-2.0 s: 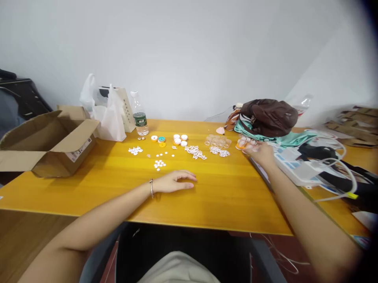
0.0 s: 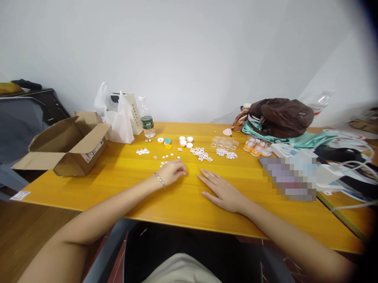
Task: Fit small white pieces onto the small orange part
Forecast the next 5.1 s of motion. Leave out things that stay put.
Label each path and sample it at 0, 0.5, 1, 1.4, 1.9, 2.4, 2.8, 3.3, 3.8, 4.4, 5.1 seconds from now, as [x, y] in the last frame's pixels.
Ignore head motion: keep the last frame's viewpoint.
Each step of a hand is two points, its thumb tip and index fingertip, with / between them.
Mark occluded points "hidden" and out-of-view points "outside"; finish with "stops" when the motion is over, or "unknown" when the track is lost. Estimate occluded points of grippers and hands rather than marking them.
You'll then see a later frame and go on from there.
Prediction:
small round orange part: [168, 146] [168, 146] [168, 146] [168, 146] [190, 173] [192, 179] stops
left hand: [182, 170]/[182, 171] [193, 181]/[195, 177] [173, 151]/[173, 151] [172, 149]/[166, 148] [191, 177]/[191, 169] [193, 185]/[194, 176] [192, 184]/[192, 178] [151, 153]/[153, 154] [153, 155]/[154, 158] [168, 161]/[169, 161] [189, 178]/[191, 179]
right hand: [205, 194]/[198, 177] [201, 192]/[196, 175] [196, 186]/[191, 175] [196, 186]/[191, 175] [196, 188]/[192, 170] [196, 186]/[192, 172] [194, 184]/[189, 175] stops

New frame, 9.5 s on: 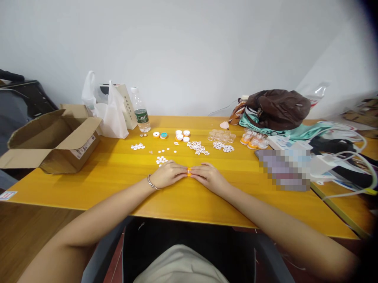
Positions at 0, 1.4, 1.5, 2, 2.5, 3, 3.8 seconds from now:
small white gear: [159, 152] [159, 152] [159, 152] [160, 152] [160, 152] [179, 163] [186, 176]
left hand: [187, 176]/[190, 174] [188, 177]/[188, 174] [186, 173]/[187, 170] [160, 152]/[160, 152] [159, 151]/[159, 155] [176, 162]/[178, 162] [182, 180]/[188, 179]

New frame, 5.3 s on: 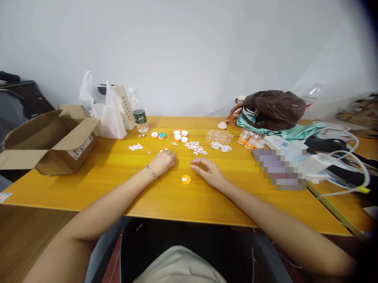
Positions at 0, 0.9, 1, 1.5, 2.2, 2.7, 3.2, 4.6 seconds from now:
small round orange part: [186, 179] [186, 179] [186, 179] [186, 179] [186, 177] [188, 171] [186, 172] [186, 166]
small white gear: [184, 179] [184, 179] [184, 179] [184, 179] [184, 176] [188, 169] [186, 169] [186, 163]
small white gear: hidden [190, 179] [190, 179] [190, 180] [189, 179] [189, 174] [187, 174] [186, 167]
left hand: [175, 159]/[174, 161] [188, 186]/[187, 175] [187, 186]/[188, 177] [186, 186]/[188, 177] [185, 182]/[191, 175] [188, 170]/[190, 166] [185, 169]/[188, 169] [186, 161]/[187, 160]
right hand: [193, 167]/[191, 165] [194, 179]/[191, 179] [194, 180]/[190, 180] [194, 183]/[189, 182] [191, 176]/[193, 170] [189, 174]/[191, 169] [187, 172]/[188, 172] [191, 166]/[188, 165]

